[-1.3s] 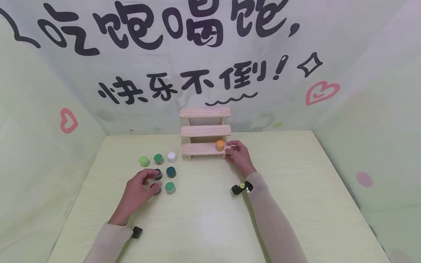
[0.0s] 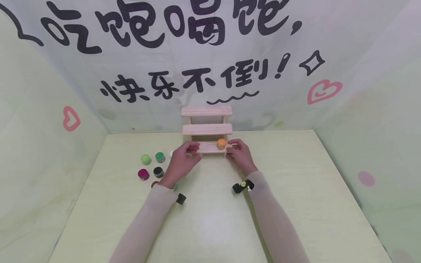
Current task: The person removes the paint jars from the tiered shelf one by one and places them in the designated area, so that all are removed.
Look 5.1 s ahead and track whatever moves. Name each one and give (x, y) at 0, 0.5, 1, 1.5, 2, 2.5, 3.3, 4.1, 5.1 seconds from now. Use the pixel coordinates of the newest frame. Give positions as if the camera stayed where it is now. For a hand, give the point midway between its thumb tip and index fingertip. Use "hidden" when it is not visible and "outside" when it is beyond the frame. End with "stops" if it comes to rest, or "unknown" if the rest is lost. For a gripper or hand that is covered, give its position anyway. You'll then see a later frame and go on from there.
orange-lidded paint jar: (222, 144) (222, 144) (222, 144) (222, 144) (222, 144) (215, 144) (202, 152) (178, 162) (152, 177)
left hand: (201, 150) (212, 146) (221, 143) (223, 143) (223, 143) (217, 144) (204, 152) (180, 163) (154, 177)

